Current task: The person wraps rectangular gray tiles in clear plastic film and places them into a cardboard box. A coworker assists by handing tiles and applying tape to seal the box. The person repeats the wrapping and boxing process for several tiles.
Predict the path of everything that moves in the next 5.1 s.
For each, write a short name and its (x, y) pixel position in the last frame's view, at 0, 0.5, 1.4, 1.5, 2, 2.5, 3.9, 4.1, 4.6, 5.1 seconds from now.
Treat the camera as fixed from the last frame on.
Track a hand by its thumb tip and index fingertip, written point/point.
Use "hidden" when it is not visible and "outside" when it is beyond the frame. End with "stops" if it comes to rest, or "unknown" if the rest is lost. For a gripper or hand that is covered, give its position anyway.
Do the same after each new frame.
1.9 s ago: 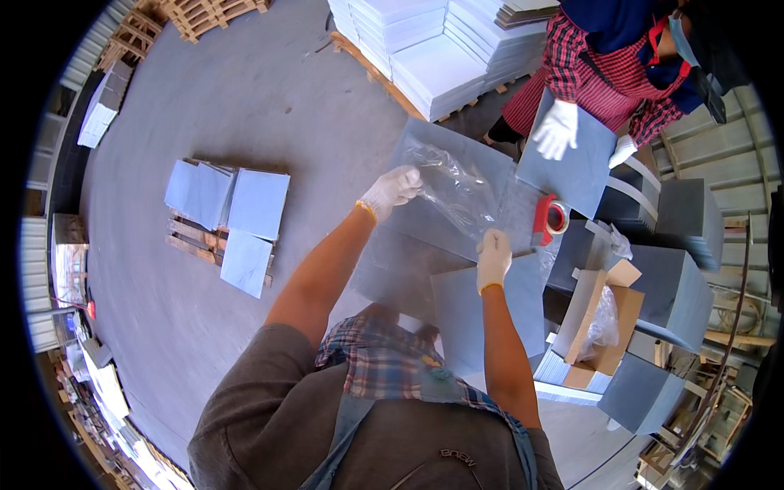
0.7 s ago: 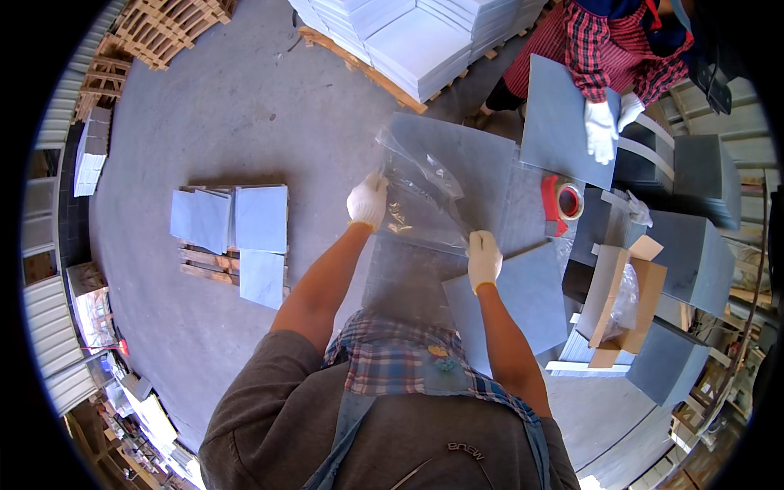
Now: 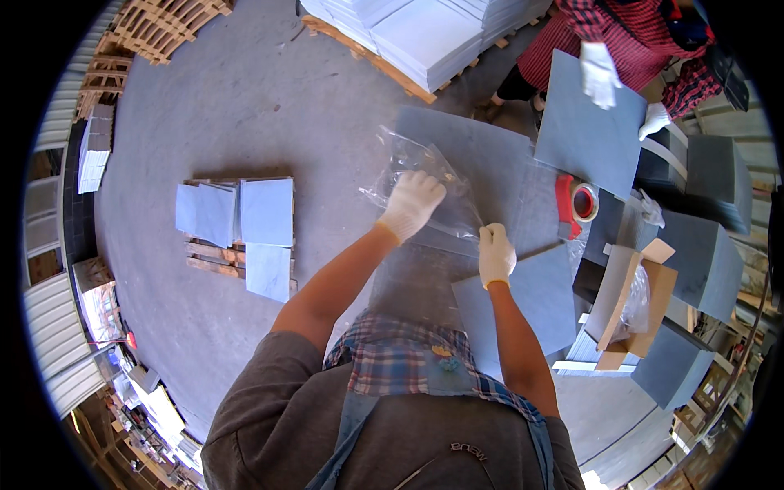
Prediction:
clear plastic film sheet: (419, 184) (423, 169) (430, 168) (429, 169) (424, 176) (435, 182) hidden hidden hidden hidden
left hand: (432, 197)/(437, 193) (476, 194)/(484, 167) (507, 197)/(500, 164) (507, 193)/(500, 165) (498, 200)/(494, 173) (484, 280)/(490, 253) (471, 303)/(465, 288) (457, 334)/(441, 333) (472, 325)/(481, 326) (471, 342)/(481, 345)
right hand: (484, 229)/(485, 232) (485, 237)/(482, 238) (480, 203)/(486, 189) (469, 187)/(475, 170) (501, 168)/(503, 153) (499, 185)/(509, 155) (543, 270)/(552, 259) (566, 312)/(578, 303) (570, 305)/(566, 305) (583, 333)/(575, 333)

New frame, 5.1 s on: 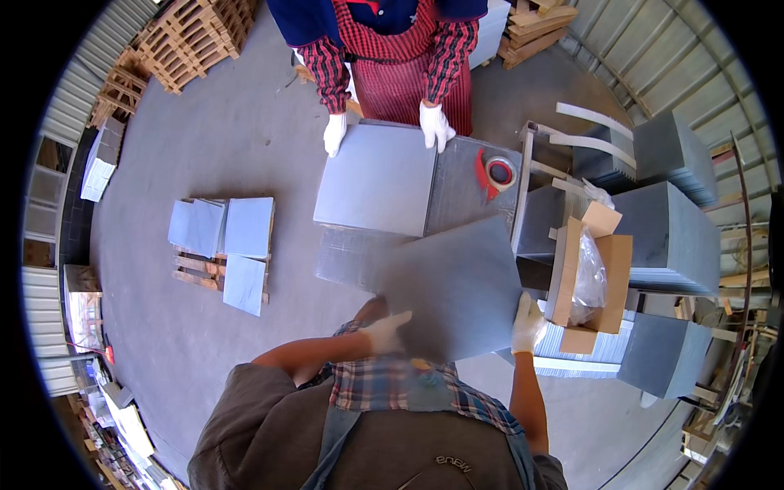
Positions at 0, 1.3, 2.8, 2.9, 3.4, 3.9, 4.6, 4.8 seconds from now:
gray square tile: (451, 289) (376, 205) (368, 199) stops
clear plastic film sheet: hidden hidden (586, 272) (586, 272) (587, 269) (556, 265) (514, 250) (480, 230)
clear plastic film sheet: hidden hidden hidden hidden hidden hidden (543, 300) (588, 314)
left hand: (409, 313)/(422, 321) (331, 190)/(324, 205) (432, 301)/(425, 298) (438, 302)/(430, 299) (461, 300)/(446, 298) (538, 273)/(530, 279) (521, 272)/(516, 279) (492, 254)/(489, 259)
right hand: (526, 294)/(521, 303) (423, 226)/(425, 243) (588, 284)/(586, 294) (588, 280)/(600, 293) (604, 275)/(600, 274) (553, 299)/(552, 292) (576, 303)/(576, 300) (619, 325)/(621, 330)

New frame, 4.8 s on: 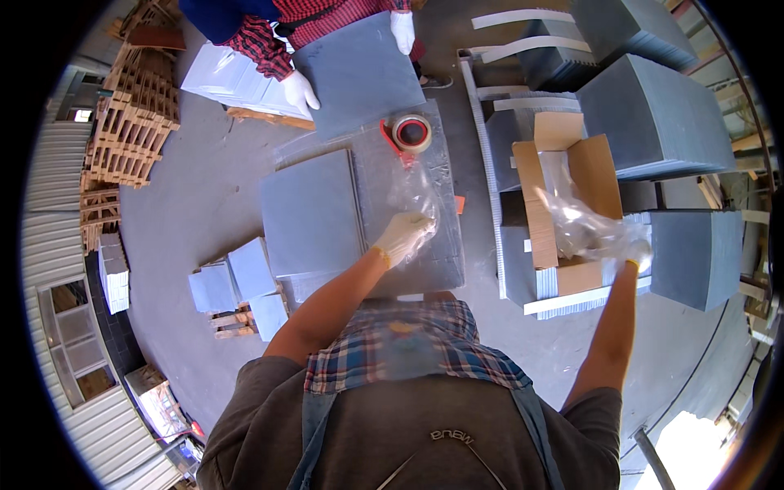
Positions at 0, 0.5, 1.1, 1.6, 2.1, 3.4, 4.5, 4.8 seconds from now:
clear plastic film sheet: (414, 202) (392, 205) (408, 222) (372, 239) (303, 222) (296, 222) (296, 236) (299, 238)
clear plastic film sheet: (590, 230) (560, 204) (564, 188) stops
left hand: (432, 224)/(434, 229) (418, 246)/(420, 246) (426, 250)/(427, 245) (389, 268)/(397, 253) (304, 256)/(303, 248) (328, 249)/(328, 249) (335, 247)/(332, 245) (322, 222)/(322, 212)
right hand: (628, 234)/(633, 238) (547, 224)/(547, 218) (436, 240)/(445, 211) (386, 223)/(378, 199) (331, 192)/(334, 185) (336, 165)/(336, 164) (315, 186)/(317, 187) (334, 179)/(342, 176)

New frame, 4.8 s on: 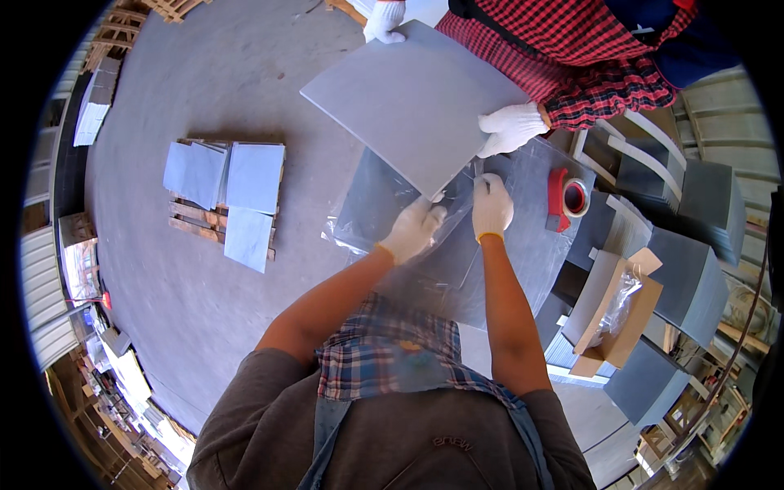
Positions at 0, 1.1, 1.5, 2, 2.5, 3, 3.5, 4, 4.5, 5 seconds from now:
clear plastic film sheet: (394, 211) (406, 227) (394, 243) hidden hidden hidden hidden hidden hidden hidden
clear plastic film sheet: (617, 306) (617, 306) (617, 306) (617, 306) (617, 306) (617, 306) (617, 306) (625, 294) (607, 300) (592, 313)
left hand: (444, 218)/(443, 203) (459, 280)/(467, 246) (435, 284)/(443, 257) (434, 300)/(452, 276) (447, 299)/(444, 286) (456, 295)/(441, 287) (458, 336)/(442, 326) (474, 334)/(460, 326) (577, 306)/(563, 313) (577, 318)/(573, 317)
right hand: (480, 179)/(483, 178) (499, 170)/(522, 162) (505, 171)/(521, 159) (497, 165)/(510, 155) (514, 182)/(519, 171) (547, 296)/(547, 286) (598, 309)/(618, 307) (608, 308)/(607, 306) (575, 339)/(574, 340) (577, 338)/(581, 324)

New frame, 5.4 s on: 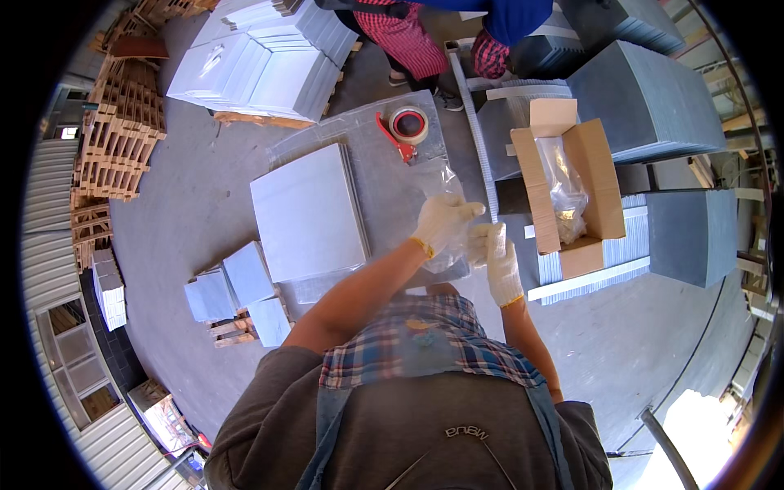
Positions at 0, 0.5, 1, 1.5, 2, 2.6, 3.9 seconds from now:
clear plastic film sheet: (441, 214) (429, 211) (404, 222) (394, 257) (400, 243) (388, 239) (258, 216)
clear plastic film sheet: hidden (474, 237) (585, 216) (554, 201) (563, 201) (547, 181) (491, 197)
left hand: (475, 210)/(468, 215) (468, 214)/(463, 222) (404, 222)/(401, 236) (402, 263)/(396, 270) (408, 255)/(405, 266) (404, 255)/(400, 259) (291, 271)/(289, 267)
right hand: (488, 226)/(471, 232) (501, 223)/(493, 220) (643, 215)/(640, 211) (542, 216)/(545, 213) (584, 204)/(588, 198) (531, 186)/(536, 163) (300, 167)/(303, 167)

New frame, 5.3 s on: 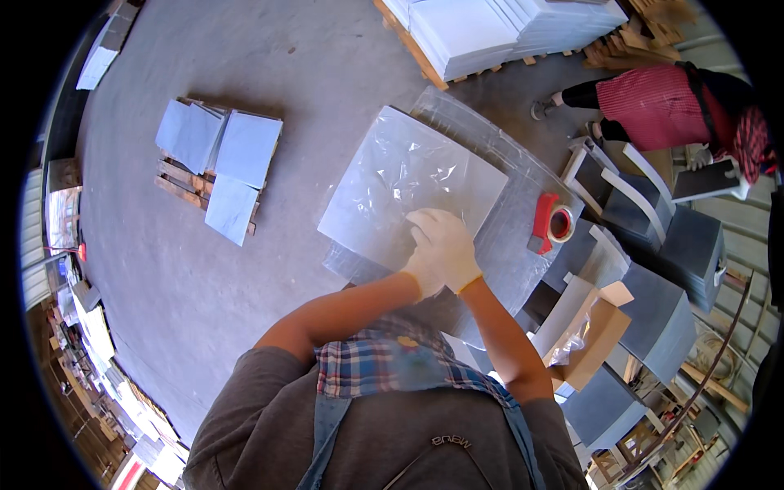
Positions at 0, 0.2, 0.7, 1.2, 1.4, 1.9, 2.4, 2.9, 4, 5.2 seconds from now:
clear plastic film sheet: (410, 184) (410, 189) (405, 192) (400, 199) (401, 195) (387, 205) (365, 242) hidden hidden hidden
stack of gray tiles: hidden hidden hidden hidden hidden hidden hidden (405, 201) (413, 198) (507, 262)
left hand: (442, 249)/(443, 234) (446, 263)/(450, 251) (448, 273)/(445, 265) (437, 252)/(447, 233) (443, 253)/(449, 225) (450, 252)/(456, 226) (439, 304)/(446, 291) (435, 318)/(436, 303) (347, 186)/(351, 184) (485, 338)/(461, 291)
right hand: (428, 223)/(427, 207) (447, 211)/(446, 193) (460, 196)/(481, 188) (464, 198)/(467, 195) (465, 195)/(470, 185) (498, 199)/(499, 189) (497, 185)/(503, 172) (504, 188)/(507, 178) (413, 290)/(442, 272) (434, 316)/(487, 314)

